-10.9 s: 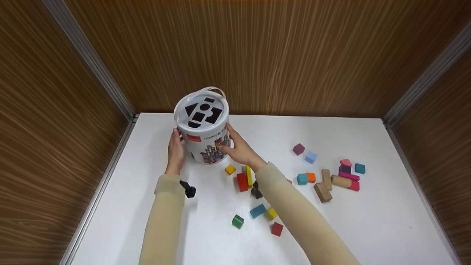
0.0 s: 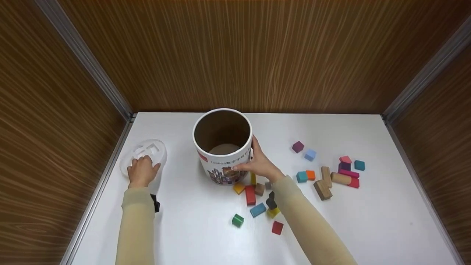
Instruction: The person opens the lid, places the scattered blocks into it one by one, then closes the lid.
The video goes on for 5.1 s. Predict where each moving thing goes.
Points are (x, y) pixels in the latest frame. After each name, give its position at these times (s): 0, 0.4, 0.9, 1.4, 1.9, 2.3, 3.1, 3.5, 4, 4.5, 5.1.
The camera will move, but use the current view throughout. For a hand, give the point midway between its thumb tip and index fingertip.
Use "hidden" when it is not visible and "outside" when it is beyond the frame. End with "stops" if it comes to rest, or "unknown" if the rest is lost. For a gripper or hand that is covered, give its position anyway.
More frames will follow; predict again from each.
white printed toy bucket: (224, 149) (223, 149) (224, 149) (223, 149) (223, 149) (224, 149) (224, 149) (225, 148) (232, 147) stops
left hand: (159, 162) (163, 172) (167, 160) (176, 139) (189, 136) (206, 144) (216, 151) (218, 150) (225, 146) stops
right hand: (243, 146) (244, 147) (243, 147) (248, 148) (259, 149) (269, 153) (285, 161) (292, 171) (302, 175) stops

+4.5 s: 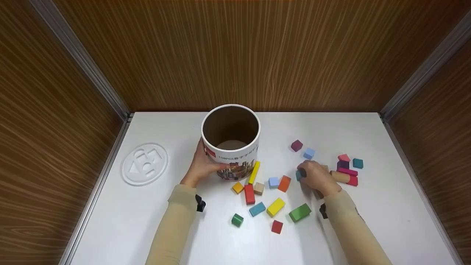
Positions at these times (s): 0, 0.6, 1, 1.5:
teal cube block: (300, 174) (299, 174) (296, 168) (287, 145)
right hand: (301, 173) (300, 172) (298, 166) (290, 144)

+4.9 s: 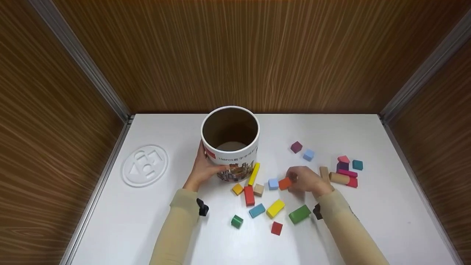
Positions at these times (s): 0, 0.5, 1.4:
orange rectangular block: (286, 183) (284, 170) (255, 131)
right hand: (290, 181) (289, 170) (261, 132)

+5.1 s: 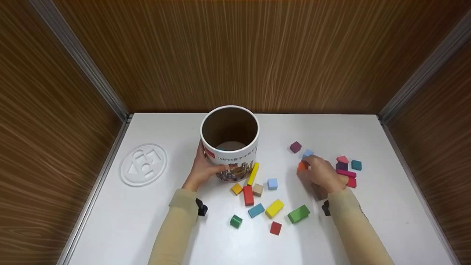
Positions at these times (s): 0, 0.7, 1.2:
orange cube block: (302, 166) (286, 140) (253, 131)
right hand: (303, 167) (288, 139) (254, 130)

